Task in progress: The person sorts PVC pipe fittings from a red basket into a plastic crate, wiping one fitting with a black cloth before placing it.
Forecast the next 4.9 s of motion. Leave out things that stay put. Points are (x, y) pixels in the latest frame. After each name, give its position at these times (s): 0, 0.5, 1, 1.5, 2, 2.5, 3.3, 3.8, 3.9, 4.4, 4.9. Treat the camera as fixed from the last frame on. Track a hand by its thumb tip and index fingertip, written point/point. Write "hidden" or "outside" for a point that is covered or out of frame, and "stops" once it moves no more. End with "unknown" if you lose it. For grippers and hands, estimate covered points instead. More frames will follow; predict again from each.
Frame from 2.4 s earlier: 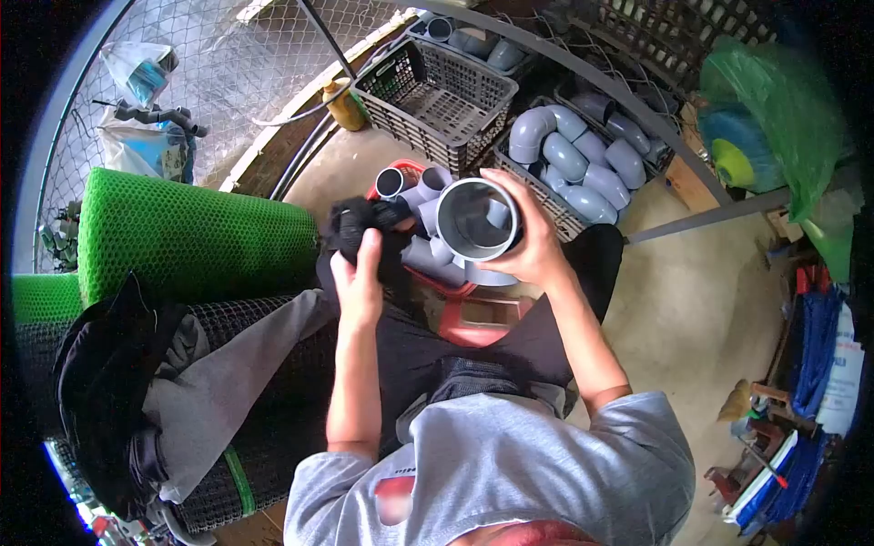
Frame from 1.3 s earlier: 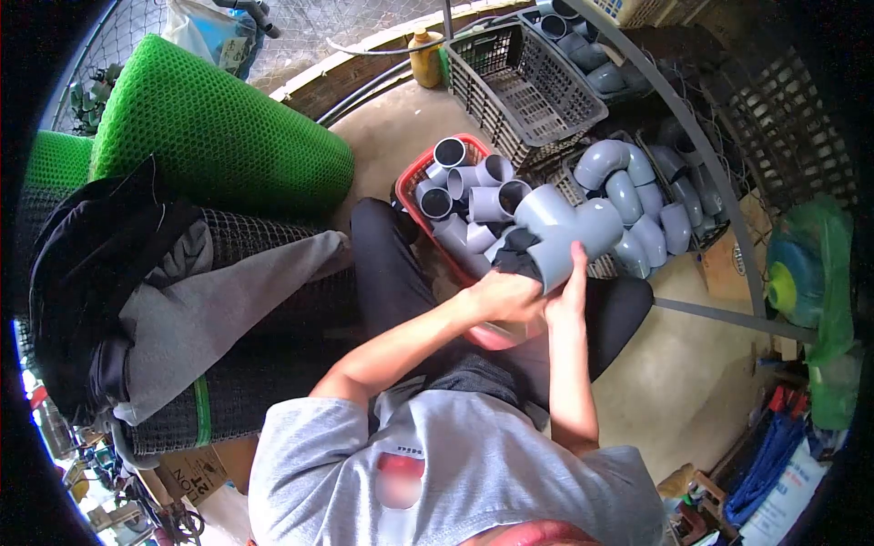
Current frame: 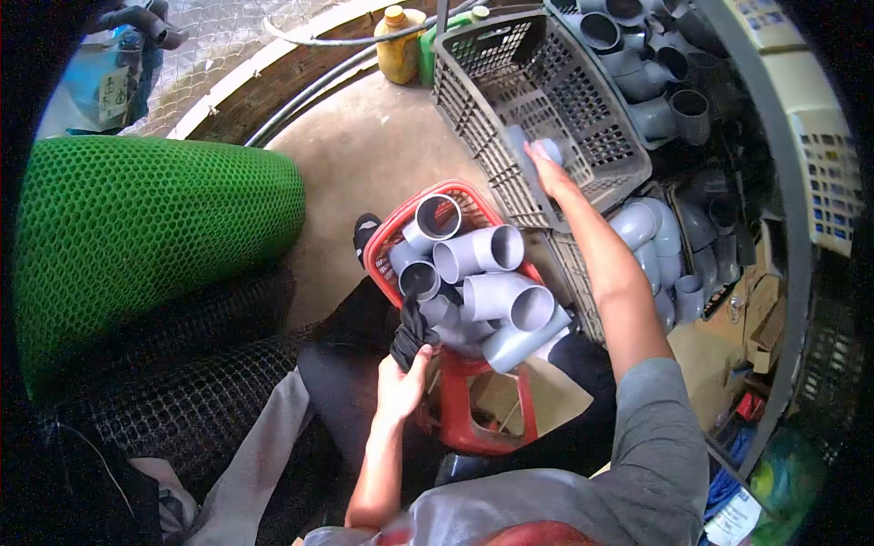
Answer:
black cloth: (412, 332) (421, 332) (515, 358) (514, 369) (655, 321) (645, 302) (621, 310) (612, 308) stops
light grey PVC tee fitting: (505, 299) (505, 299) (505, 299) (505, 299) (505, 299) (505, 299) (505, 299) (506, 300) (503, 301) (541, 332) (544, 240)
left hand: (425, 346)/(432, 340) (432, 349)/(441, 350) (524, 359)/(503, 354) (535, 400)/(519, 401) (465, 345)/(462, 331) (483, 342)/(481, 328) (484, 347)/(481, 330) (494, 348)/(490, 326) (492, 345)/(483, 320) (520, 379)/(522, 371) (480, 336)/(475, 307)
right hand: (530, 176)/(529, 141) (565, 162)/(553, 148) (567, 412)/(532, 393) (535, 406)/(534, 382) (669, 325)/(677, 315) (639, 314)/(646, 306) (648, 315)/(653, 305) (511, 336)/(552, 283) (511, 330)/(549, 282) (543, 402)/(591, 356) (559, 297)/(602, 228)

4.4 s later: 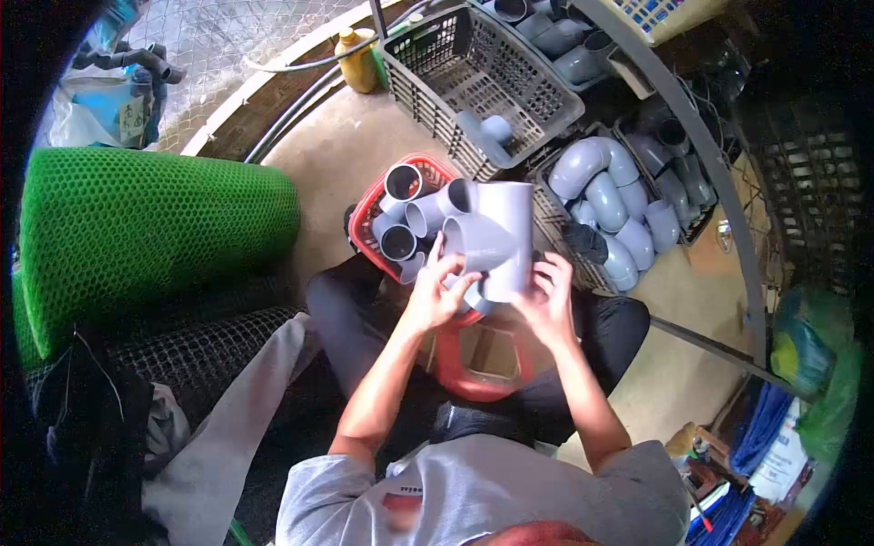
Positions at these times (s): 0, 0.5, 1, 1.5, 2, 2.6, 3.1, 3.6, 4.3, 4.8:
light grey PVC tee fitting: (492, 242) (471, 161) (499, 88) (489, 88) (491, 88) (514, 89) (508, 101) (504, 70) (509, 85) (510, 105)
left hand: (474, 278)/(475, 271) (422, 231)/(412, 205) (425, 241)/(414, 210) (436, 250)/(424, 219) (435, 257)/(425, 225) (448, 266)/(439, 230) (449, 271)/(441, 235) (448, 274)/(441, 237) (447, 280)/(442, 243) (447, 280)/(441, 244)
right hand: (502, 300)/(544, 256) (487, 194)/(519, 142) (490, 83)/(513, 92) (476, 81)/(519, 95) (486, 84)/(507, 87) (530, 114)/(528, 70) (520, 130)/(531, 93) (510, 84)/(542, 73) (529, 82)/(509, 82) (529, 89)/(531, 106)

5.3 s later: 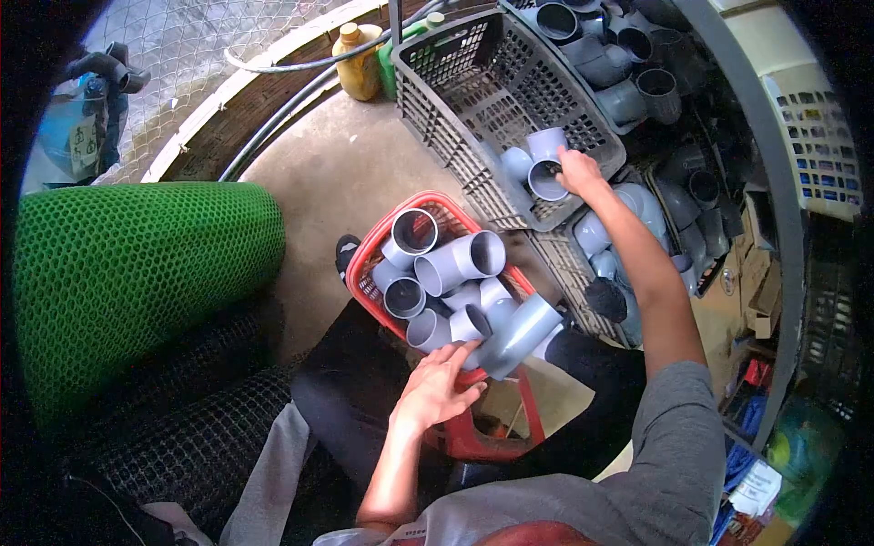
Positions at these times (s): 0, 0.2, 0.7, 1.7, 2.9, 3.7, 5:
blue-grey PVC tee fitting: (507, 172) (507, 172) (507, 172) (507, 164) (470, 122) (485, 141) (489, 138)
light grey PVC tee fitting: (548, 162) (548, 162) (546, 160) (547, 157) (547, 157) (530, 170) (540, 171)
right hand: (565, 172)/(564, 159) (559, 169)/(557, 152) (562, 158)/(541, 132) (518, 180)/(498, 166) (475, 150)/(479, 107) (520, 164)/(538, 134) (474, 138)/(474, 137)

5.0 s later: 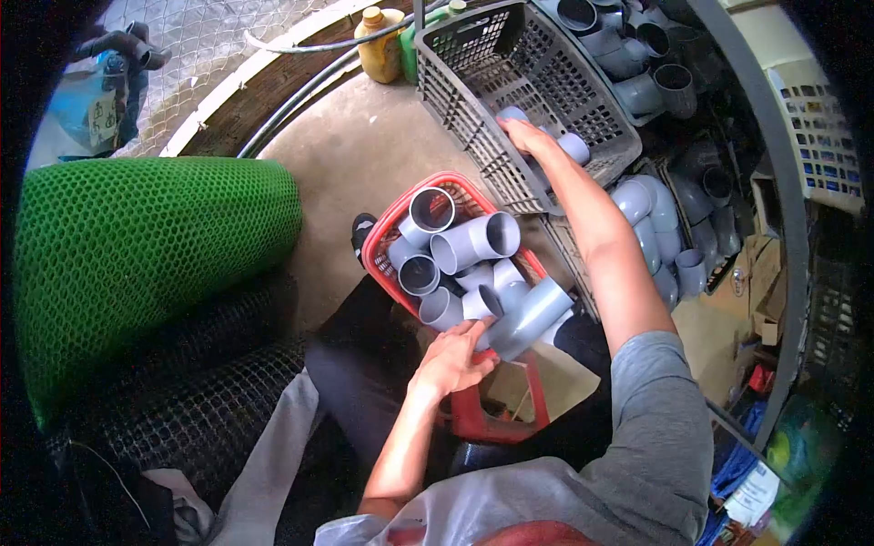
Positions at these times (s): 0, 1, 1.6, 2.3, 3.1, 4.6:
light grey PVC tee fitting: (475, 242) (482, 250) (544, 232) (543, 81) (540, 97) (541, 101)
left hand: (497, 360)/(491, 317) (477, 317)/(463, 293) (527, 256)/(487, 179) (490, 257)/(480, 190) (501, 291)/(507, 245) (454, 265)/(455, 229)
right hand: (494, 123)/(493, 122) (489, 262)/(499, 264) (572, 280)/(615, 222) (543, 110)/(571, 69) (556, 131)/(566, 97) (520, 119)/(518, 100)

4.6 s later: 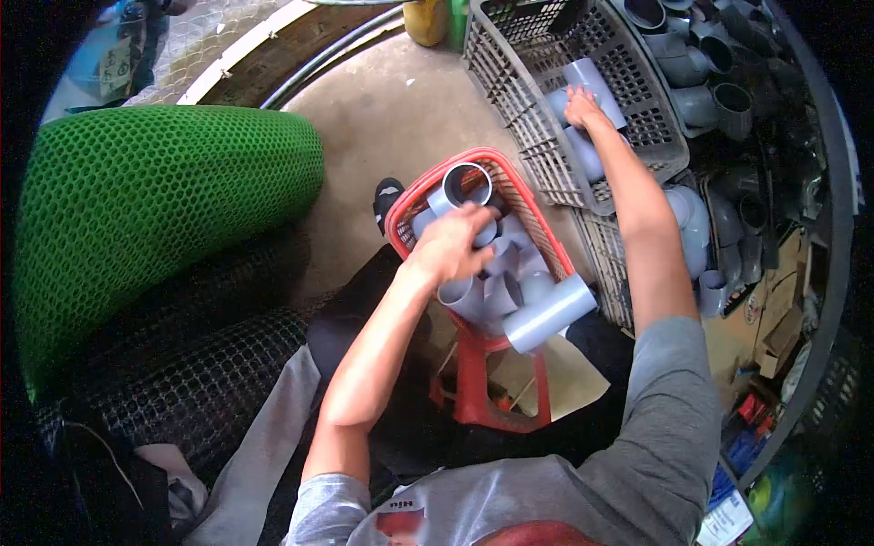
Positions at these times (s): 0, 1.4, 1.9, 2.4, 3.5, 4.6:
grey PVC tee fitting: (462, 190) (577, 65) (542, 54) stops
light grey PVC tee fitting: (481, 302) (481, 302) (481, 302) (481, 302) (532, 325) (609, 131)
left hand: (488, 253)/(494, 213) (485, 192)/(473, 152) (484, 212)/(480, 175) (485, 229)/(480, 197) (485, 358)/(498, 286) (470, 264)/(462, 224)
right hand: (569, 105)/(569, 85) (627, 85)/(597, 22) (543, 59)/(523, 38) (583, 101)/(575, 80) (587, 398)/(608, 359) (607, 128)/(637, 157)

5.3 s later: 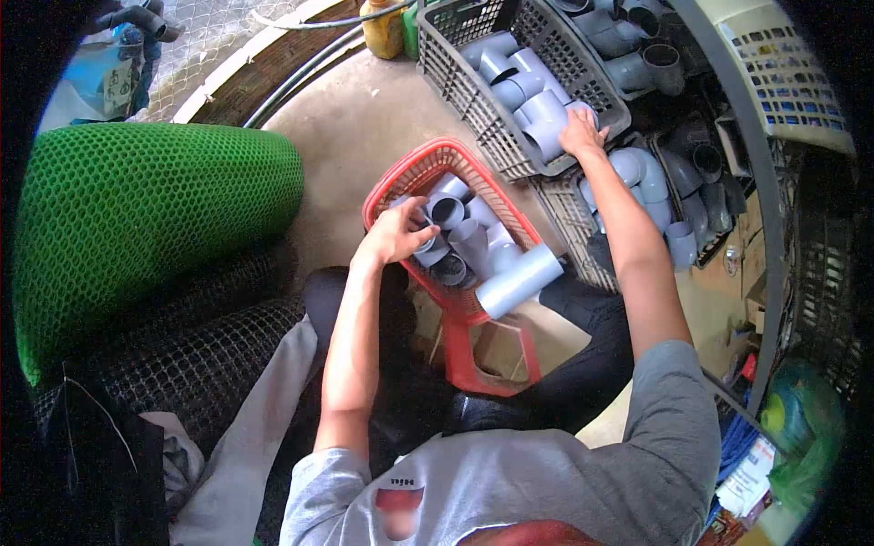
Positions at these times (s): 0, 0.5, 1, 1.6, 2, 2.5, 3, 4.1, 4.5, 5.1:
blue-grey PVC tee fitting: (519, 281) (517, 280) (530, 161) (503, 83) stops
grey PVC tee fitting: (422, 242) (422, 242) (422, 242) (422, 242) (422, 242) (413, 225) (490, 188) (536, 46) stops
left hand: (435, 233)/(426, 202) (452, 260)/(447, 233) (509, 155)/(459, 124) (462, 171)/(438, 125) (431, 149)/(418, 120) (416, 222)/(418, 214) (454, 183)/(480, 166) (443, 159)/(437, 114) (450, 170)/(447, 126) (442, 190)/(445, 154)
right hand: (564, 129)/(572, 110) (540, 265)/(548, 262) (554, 222)/(546, 214) (509, 108)/(517, 115) (513, 100)/(517, 88) (506, 157)/(501, 144) (495, 230)/(524, 141) (528, 73)/(535, 52) (529, 76)/(538, 58) (468, 259)/(469, 232)

